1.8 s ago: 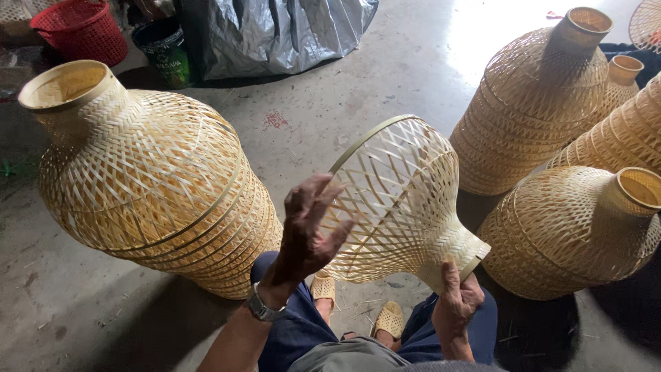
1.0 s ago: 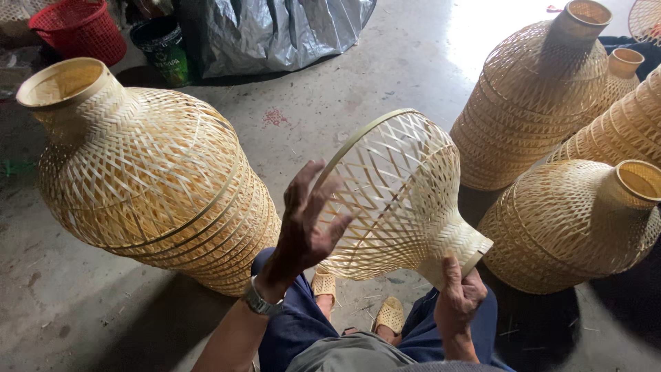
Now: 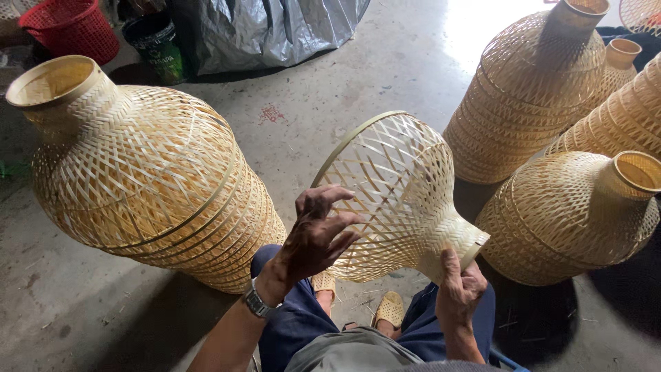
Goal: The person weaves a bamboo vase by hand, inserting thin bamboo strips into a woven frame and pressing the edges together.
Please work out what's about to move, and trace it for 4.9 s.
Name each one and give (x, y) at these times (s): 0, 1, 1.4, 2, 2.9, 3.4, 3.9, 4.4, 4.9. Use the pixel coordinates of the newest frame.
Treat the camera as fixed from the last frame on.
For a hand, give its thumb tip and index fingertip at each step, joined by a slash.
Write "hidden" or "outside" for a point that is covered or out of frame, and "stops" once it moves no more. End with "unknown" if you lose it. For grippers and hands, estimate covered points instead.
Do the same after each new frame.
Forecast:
open-weave bamboo vase frame: (395, 200) (394, 199) (392, 199) (392, 199) (394, 204) (390, 211) (358, 210) (358, 212) (359, 215)
left hand: (358, 237)/(359, 221) (340, 210)/(309, 169) (352, 217)/(309, 163) (341, 207)/(318, 173) (329, 199)/(337, 187) (331, 204)/(343, 197) (331, 212)/(347, 206) stops
right hand: (450, 252)/(448, 244) (448, 255)/(447, 249) (447, 259)/(445, 252) (444, 266)/(445, 258) (455, 270)/(453, 263) (463, 260)/(456, 248) (356, 250)/(357, 232) (347, 236)/(345, 224) (345, 236)/(340, 226)

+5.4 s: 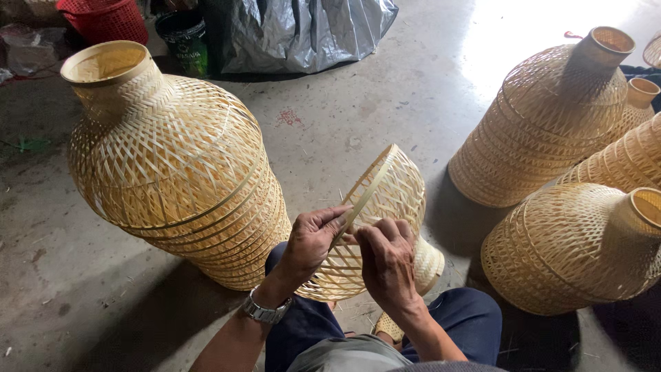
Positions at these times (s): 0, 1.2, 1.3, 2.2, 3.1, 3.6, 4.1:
open-weave bamboo vase frame: (377, 221) (377, 223) (377, 222) (374, 218) (364, 232) stops
left hand: (346, 218)/(358, 210) (344, 226)/(354, 212) (342, 225)/(351, 211) (335, 218)/(344, 205) (309, 228)/(315, 226) (308, 223)/(317, 221) (312, 222)/(326, 215)
right hand: (359, 235)/(360, 233) (356, 234)/(358, 239) (356, 233)/(358, 237) (353, 234)/(354, 230) (416, 281)/(416, 269) (413, 279)/(416, 265) (417, 277)/(421, 263)

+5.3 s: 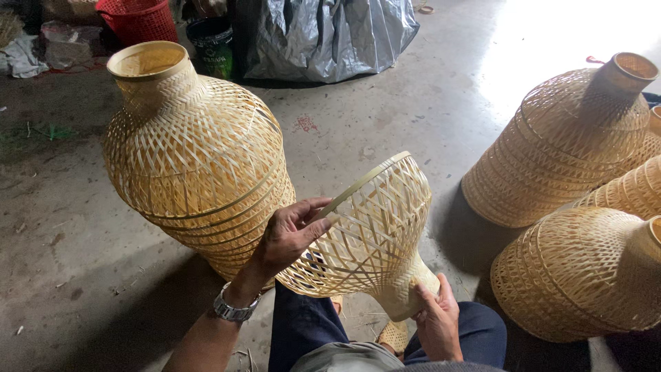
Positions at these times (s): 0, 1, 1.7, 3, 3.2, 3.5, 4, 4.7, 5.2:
open-weave bamboo vase frame: (370, 235) (371, 232) (367, 224) (363, 221) (360, 219) (365, 220) (371, 218) (370, 219) (378, 216)
left hand: (330, 223)/(335, 204) (340, 220)/(344, 207) (325, 217)/(330, 225) (302, 186)/(308, 197) (301, 180)/(308, 187) (318, 195)/(328, 192) (324, 221)/(313, 187) (322, 212)/(322, 201) (331, 222)/(326, 193)
right hand: (423, 283)/(422, 273) (346, 258)/(370, 250) (344, 263)/(355, 264) (418, 272)/(447, 256) (429, 270)/(442, 255) (422, 272)/(414, 262) (427, 275)/(423, 264) (426, 275)/(422, 262) (432, 276)/(429, 265)

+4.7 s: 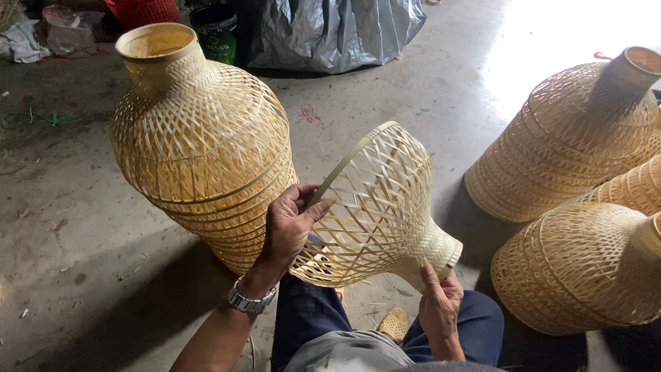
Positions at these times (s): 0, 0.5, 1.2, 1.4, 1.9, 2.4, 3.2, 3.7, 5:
open-weave bamboo vase frame: (375, 211) (382, 208) (382, 210) (380, 211) (387, 210) (383, 213) (381, 212) (383, 213) (388, 207)
left hand: (327, 203)/(327, 192) (336, 213)/(331, 184) (333, 221)/(329, 177) (334, 222)/(321, 169) (336, 225)/(330, 180) (335, 207)/(337, 191) (347, 219)/(325, 178) (354, 236)/(320, 173) (318, 203)/(325, 184)
right hand: (429, 268)/(425, 256) (435, 269)/(432, 258) (438, 270)/(433, 257) (436, 269)/(431, 256) (441, 272)/(437, 260) (437, 272)/(432, 263) (434, 273)/(430, 265) (432, 274)/(428, 265) (427, 282)/(427, 274)

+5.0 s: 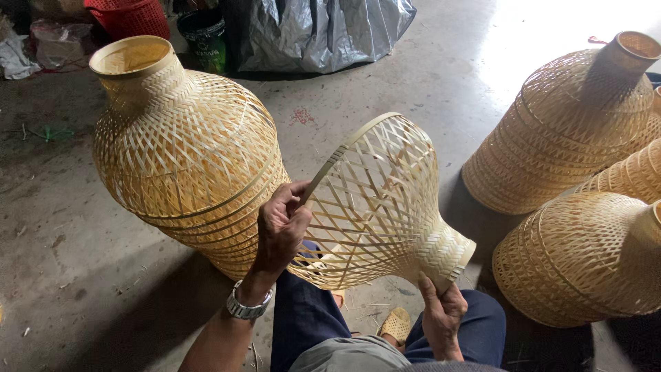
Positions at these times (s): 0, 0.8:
left hand: (307, 207)/(313, 187) (321, 209)/(323, 195)

